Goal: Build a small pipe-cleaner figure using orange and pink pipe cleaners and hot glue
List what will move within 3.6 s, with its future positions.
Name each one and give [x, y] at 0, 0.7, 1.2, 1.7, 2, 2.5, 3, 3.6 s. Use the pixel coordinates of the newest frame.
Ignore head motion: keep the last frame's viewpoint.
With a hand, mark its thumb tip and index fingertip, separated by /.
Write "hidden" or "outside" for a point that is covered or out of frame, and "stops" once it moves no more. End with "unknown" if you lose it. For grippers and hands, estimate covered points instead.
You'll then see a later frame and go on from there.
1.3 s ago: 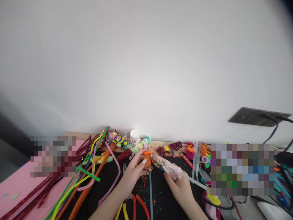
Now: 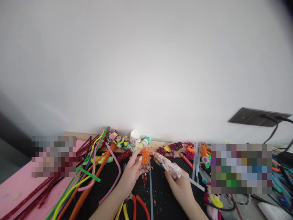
pale pink hot glue gun: [169, 166] [160, 167] [163, 169] stops
orange pipe-cleaner figure: [146, 158] [141, 153] stops
pink pipe cleaner: [119, 173] [119, 173] [119, 173] [119, 173] [119, 173] [112, 186] [116, 170] [161, 173]
left hand: [145, 156]/[143, 147] [140, 154]/[137, 145] [140, 153]/[138, 145] [142, 152]/[137, 145] [142, 152]/[138, 144] [143, 151]/[139, 144] [139, 152]/[137, 144] [140, 152]/[139, 145]
right hand: [168, 170]/[165, 171] [169, 174]/[164, 159] [136, 179]/[125, 173] unknown

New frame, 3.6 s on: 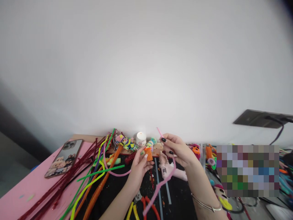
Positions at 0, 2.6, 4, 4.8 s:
orange pipe-cleaner figure: [149, 154] [153, 160] [152, 163] [152, 168]
pink pipe cleaner: [170, 175] [188, 179] [187, 178] [179, 178]
left hand: [148, 154]/[145, 146] [153, 158]/[153, 152] [150, 159]/[150, 151] [150, 163]/[153, 155]
right hand: [163, 140]/[163, 141] [163, 157]/[168, 161] [163, 157]/[165, 162] [164, 163]/[160, 165]

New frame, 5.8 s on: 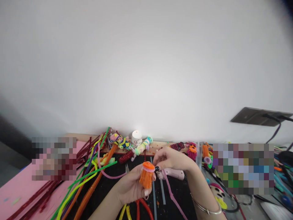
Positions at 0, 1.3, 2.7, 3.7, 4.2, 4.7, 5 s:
orange pipe-cleaner figure: [147, 175] [152, 180] [158, 185] [141, 163] [148, 186] [136, 214] [141, 214]
pink pipe cleaner: [168, 185] [169, 187] [171, 179] [159, 160] [148, 160] [149, 173] [148, 175]
left hand: [146, 169]/[151, 170] [149, 171]/[156, 174] [156, 176]/[161, 173] [139, 158]/[143, 159] [146, 174]/[149, 175] [134, 204]/[143, 202] [139, 205]/[146, 201]
right hand: [155, 169]/[153, 169] [155, 171]/[157, 168] [155, 162]/[150, 163] [160, 143]/[160, 148] unknown

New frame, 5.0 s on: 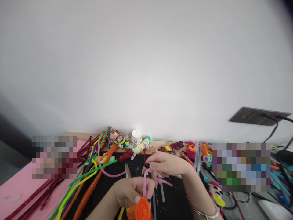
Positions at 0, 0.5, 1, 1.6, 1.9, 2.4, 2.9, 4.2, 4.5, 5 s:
orange pipe-cleaner figure: [141, 210] [146, 214] [149, 218] [155, 189] [156, 177] [147, 160] [146, 159] [153, 183] [152, 185] [152, 187]
pink pipe cleaner: [147, 172] [148, 176] [149, 182] [151, 163] [149, 154] [156, 141] [172, 169] [140, 159] stops
left hand: [138, 201]/[145, 198] [145, 212]/[150, 205] outside/[151, 213] [155, 181]/[159, 176] [154, 169]/[156, 167] [146, 155]/[141, 155] [146, 156]/[142, 151] [150, 175]/[157, 173] [149, 176]/[157, 176] [150, 177]/[155, 179]
right hand: [148, 167]/[148, 175] [148, 169]/[153, 176] [153, 175]/[149, 179] [152, 155]/[143, 150] [152, 152]/[144, 148] [153, 147]/[152, 144] unknown

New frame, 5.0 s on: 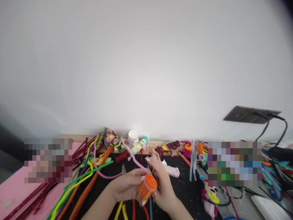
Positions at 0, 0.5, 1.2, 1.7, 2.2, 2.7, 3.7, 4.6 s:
orange pipe-cleaner figure: [147, 187] [148, 185] [148, 179] [146, 174] [140, 192] [138, 184] [144, 173] [143, 174]
pink pipe cleaner: [136, 161] [135, 160] [134, 159] [139, 156] [132, 166] [139, 171] [146, 165] [147, 172]
left hand: [145, 177]/[151, 180] [145, 176]/[150, 177] [143, 174]/[150, 171] [145, 169]/[150, 166] [138, 183]/[145, 183] [137, 177]/[143, 177] [144, 183]/[141, 166] [143, 185]/[142, 167]
right hand: [151, 180]/[149, 163] [157, 173]/[156, 158] [155, 177]/[154, 162] [153, 175]/[153, 160] [148, 186]/[141, 181] [153, 183]/[148, 182] [152, 179]/[147, 177] [150, 182]/[146, 180]

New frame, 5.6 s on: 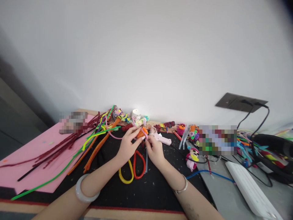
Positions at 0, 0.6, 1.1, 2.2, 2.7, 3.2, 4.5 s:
orange pipe-cleaner figure: [142, 133] [141, 134] [138, 132] [143, 137] [146, 142] [135, 129] [139, 134]
pink pipe cleaner: [145, 133] [144, 133] [143, 131] [150, 127] [152, 129] [135, 107] [141, 116]
left hand: [142, 137]/[144, 127] [141, 138]/[142, 127] [140, 134]/[139, 127] [144, 139]/[145, 135] [146, 142]/[146, 138] [134, 128]/[132, 126] [140, 135]/[136, 129]
right hand: [147, 140]/[144, 141] [146, 141]/[143, 142] [148, 140]/[146, 139] [158, 119]/[156, 120] [157, 120]/[155, 119] [162, 140]/[160, 132] [153, 144]/[153, 143]

